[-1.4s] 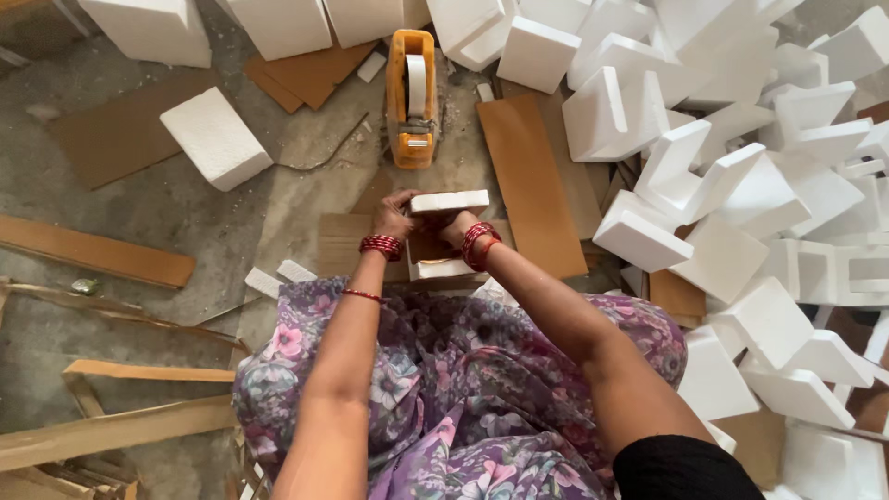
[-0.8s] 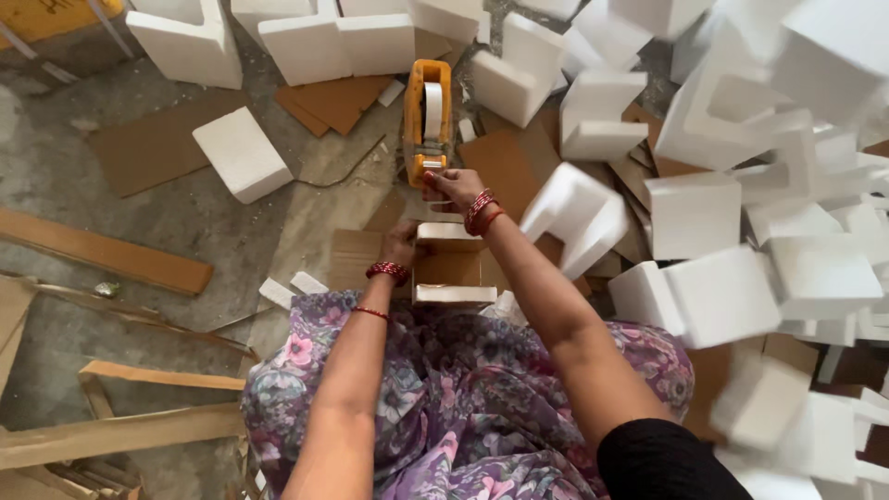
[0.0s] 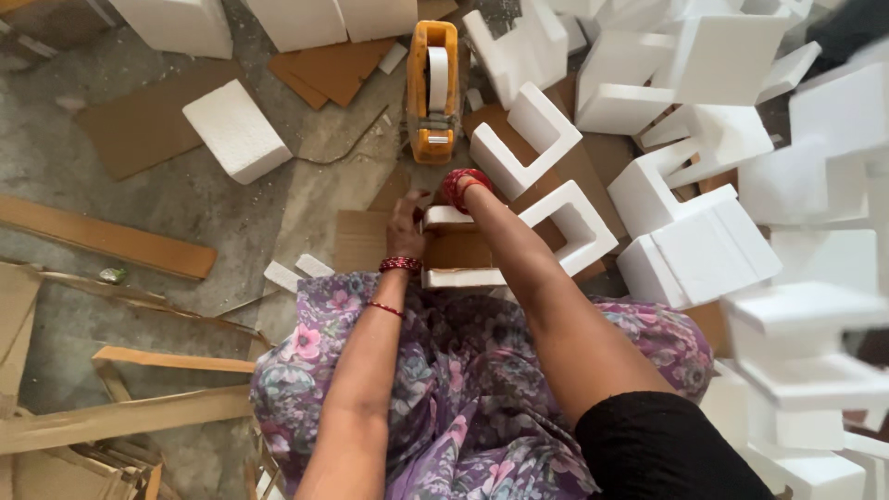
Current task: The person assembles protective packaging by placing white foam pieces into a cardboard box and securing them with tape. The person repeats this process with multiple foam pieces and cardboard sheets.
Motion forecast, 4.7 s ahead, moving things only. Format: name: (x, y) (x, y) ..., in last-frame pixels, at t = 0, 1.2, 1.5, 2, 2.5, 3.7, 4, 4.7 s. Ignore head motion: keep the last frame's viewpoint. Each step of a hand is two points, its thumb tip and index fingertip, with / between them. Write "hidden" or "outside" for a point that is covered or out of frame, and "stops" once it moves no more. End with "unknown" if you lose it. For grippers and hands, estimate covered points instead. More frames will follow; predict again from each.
U-shaped foam piece with cardboard cover: (458, 247) (471, 226) (427, 228) (462, 219) (467, 222) (463, 222) (459, 222) (457, 238)
white U-shaped foam piece: (525, 144) (525, 144) (525, 144) (523, 122) (525, 160) stops
left hand: (434, 229)/(425, 198) (431, 210)/(433, 170) (406, 212)/(412, 175) (441, 201)/(441, 177) (445, 200)/(439, 173) (437, 208)/(436, 181) (438, 212)/(434, 185) (442, 223)/(439, 201)
right hand: (441, 209)/(454, 203) (505, 249)/(512, 190) (492, 153)/(484, 151) (485, 133)/(487, 128) (461, 121)/(466, 125) (448, 232)/(453, 218) (437, 229)/(440, 214) (453, 142)/(450, 149)

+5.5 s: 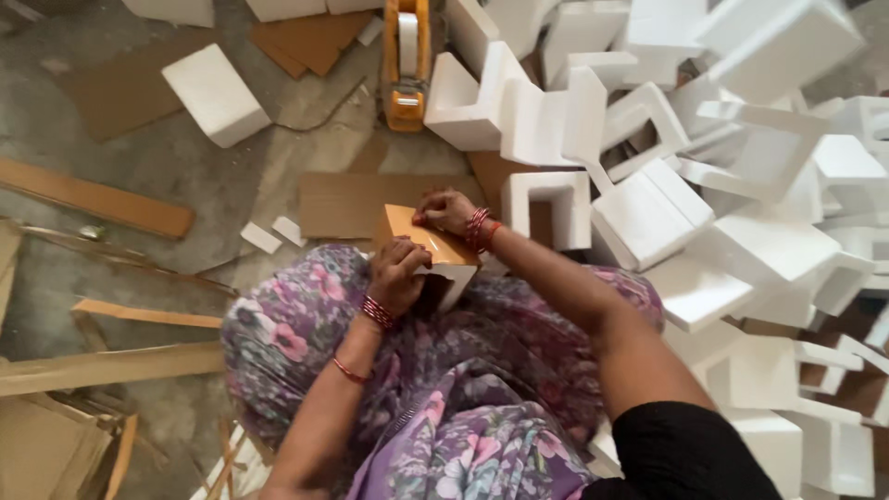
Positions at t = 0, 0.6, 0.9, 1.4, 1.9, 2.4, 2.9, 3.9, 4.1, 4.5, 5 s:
U-shaped foam piece with cardboard cover: (431, 253) (427, 243) (425, 240) (413, 260) (405, 267) (459, 331) hidden hidden hidden hidden hidden
white U-shaped foam piece: hidden hidden hidden hidden (534, 225) (534, 225) (526, 203) (384, 195) (514, 184) (454, 186) (402, 193)
brown cardboard sheet: (382, 201) (382, 201) (382, 201) (382, 201) (382, 201) (382, 201) (382, 201) (382, 201) (396, 205) (389, 201) (392, 220)
left hand: (418, 266)/(425, 261) (412, 270)/(419, 266) (409, 267)/(413, 261) (396, 284)/(398, 273) (388, 300)/(388, 291) (363, 263)/(356, 261) (478, 224)/(468, 181) (298, 145)/(295, 139) (309, 188)/(305, 188) (312, 193)/(307, 189) (373, 176)/(364, 163)
right hand: (418, 218)/(420, 210) (407, 218)/(424, 174) (418, 199)/(436, 146) (421, 216)/(435, 166) (414, 214)/(429, 192) (480, 309)/(463, 277) (807, 254)/(823, 237) (433, 187)/(445, 161) (538, 177)/(558, 147) (480, 171)/(505, 133) (432, 179)/(451, 139)

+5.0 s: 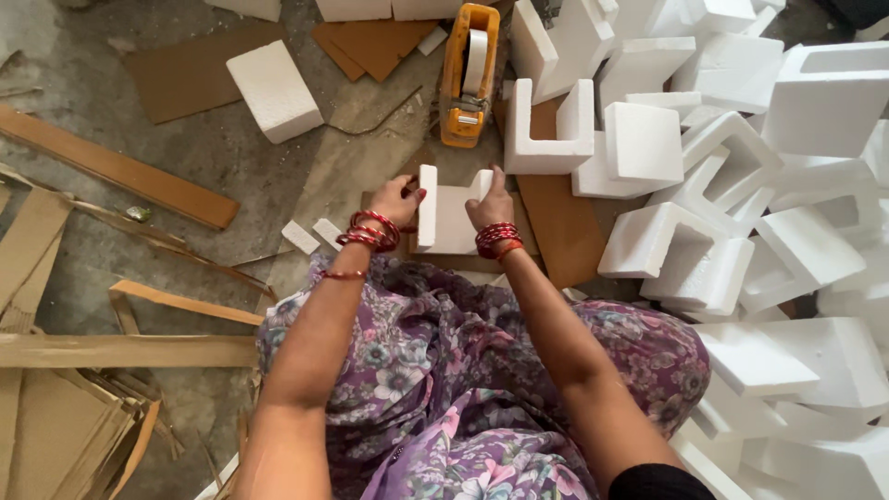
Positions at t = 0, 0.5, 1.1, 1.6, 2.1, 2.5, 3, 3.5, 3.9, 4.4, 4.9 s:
white U-shaped foam piece: (453, 212) (453, 211) (465, 200) (463, 198) (444, 202) (429, 218) (432, 210) (441, 212) (446, 213) (453, 219) (421, 223)
brown cardboard sheet: (433, 236) (433, 236) (499, 205) (505, 200) (425, 240) (420, 261) (424, 271) (432, 275) (445, 259) (461, 260) hidden
brown cardboard sheet: (197, 72) (197, 72) (197, 72) (197, 72) (197, 72) (197, 72) (197, 72) (197, 72) (197, 72) (197, 72) (167, 82)
left hand: (422, 192)/(412, 179) (429, 211)/(398, 173) (436, 207)/(405, 164) (438, 207)/(405, 168) (425, 222)/(397, 195) (386, 225)/(429, 174) (429, 254)/(450, 183) (426, 259)/(447, 191) (437, 258)/(454, 199) (459, 251)/(474, 185) (470, 229)/(461, 184)
right hand: (476, 202)/(498, 165) (523, 208)/(527, 206) (530, 229)/(544, 218) (527, 208)/(544, 199) (475, 221)/(485, 181) (471, 204)/(456, 172) (458, 185)/(437, 163) (475, 316)/(456, 296) (464, 254)/(467, 228) (366, 136)/(370, 125) (212, 81)/(213, 51)

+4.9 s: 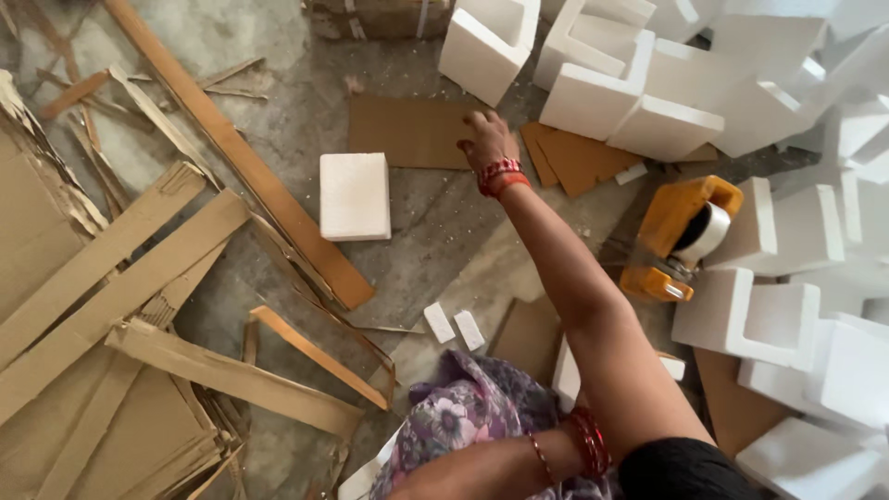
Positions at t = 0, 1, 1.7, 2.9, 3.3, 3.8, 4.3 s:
white U-shaped foam piece: (590, 372) (636, 352) (630, 374) (608, 385) (603, 397) (627, 416) (635, 413)
brown cardboard sheet: (421, 132) (448, 175) (707, 382) (690, 376) (679, 379) (659, 382) (661, 383)
left hand: (631, 398)/(643, 350) (634, 371)/(639, 328) (612, 417)/(657, 363) (639, 382)/(643, 340) (638, 378)/(646, 334) (644, 372)/(664, 353) (664, 361)/(667, 342)
right hand: (452, 143)/(465, 119) (447, 184)/(474, 151) (752, 416)/(732, 387) (677, 405)/(694, 384) (674, 387)/(670, 381) (656, 378)/(647, 371) (632, 378)/(627, 367)

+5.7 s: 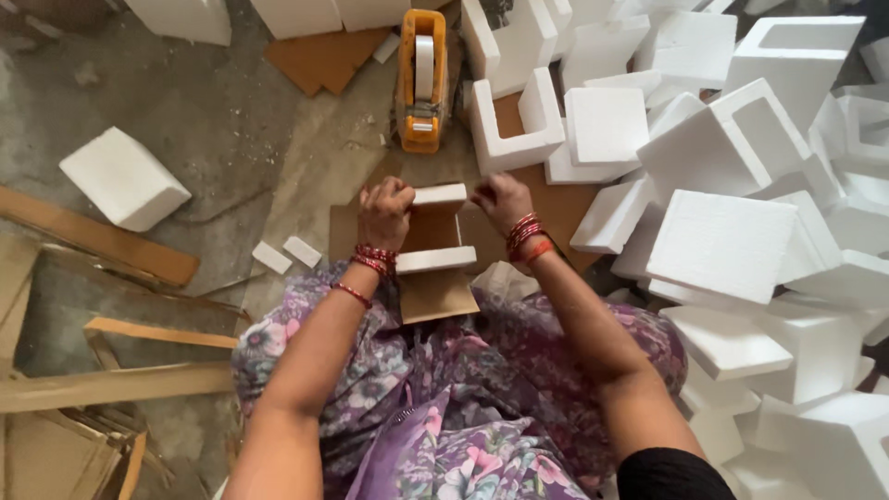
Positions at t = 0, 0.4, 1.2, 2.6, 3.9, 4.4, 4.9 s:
white U-shaped foam piece: (435, 229) (432, 238) (425, 207) (424, 215) (420, 226) (420, 218) (420, 212)
brown cardboard sheet: (438, 294) (434, 300) (428, 277) (423, 281) (417, 291) (412, 280) (419, 278)
brown cardboard sheet: (432, 229) (431, 236) (424, 207) (425, 215) (420, 224) (420, 216) (418, 211)
left hand: (409, 208)/(409, 202) (414, 210)/(413, 200) (400, 181)/(419, 161) (397, 185)/(423, 166) (397, 189)/(419, 175) (399, 188)/(419, 177) (377, 182)/(395, 166)
right hand: (471, 198)/(479, 186) (446, 207)/(441, 186) (416, 99)/(424, 111) (449, 194)/(451, 182) (426, 166)/(427, 170) (446, 179)/(448, 162) (439, 197)/(447, 156)

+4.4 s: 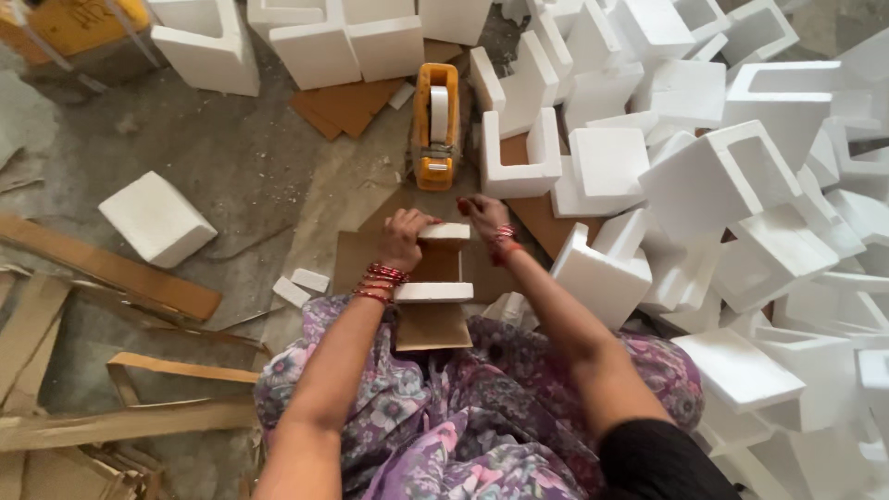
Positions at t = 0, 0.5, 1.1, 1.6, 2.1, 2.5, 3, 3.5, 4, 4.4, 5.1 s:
white U-shaped foam piece: (436, 262) (436, 257) (455, 253) (461, 262) (460, 255) (457, 255) (457, 254) (455, 259) (457, 264) (454, 262) (455, 249)
brown cardboard sheet: (432, 324) (438, 321) (446, 323) (451, 332) (453, 326) (448, 325) (454, 324) (452, 326) (455, 332) (440, 326) (389, 253)
brown cardboard sheet: (436, 261) (434, 255) (452, 250) (451, 256) (448, 256) (442, 251) (453, 253) (451, 258) (451, 263) (447, 257) (455, 249)
left hand: (414, 235)/(434, 224) (394, 231)/(411, 215) (438, 226)/(439, 209) (429, 238)/(441, 215) (437, 246)/(445, 217) (429, 226)/(428, 214) (437, 240)/(428, 224) (434, 236)/(422, 225) (433, 245)/(429, 229) (426, 238)/(417, 226) (439, 257)/(418, 214)
right hand: (458, 223)/(459, 206) (453, 241)/(459, 202) (437, 146)/(439, 156) (448, 264)/(447, 266) (443, 255)/(446, 238) (443, 243)/(454, 240) (432, 170)/(434, 178) (437, 214)/(445, 213) (448, 222)/(457, 213) (452, 236)/(457, 222) (461, 233)/(486, 238)

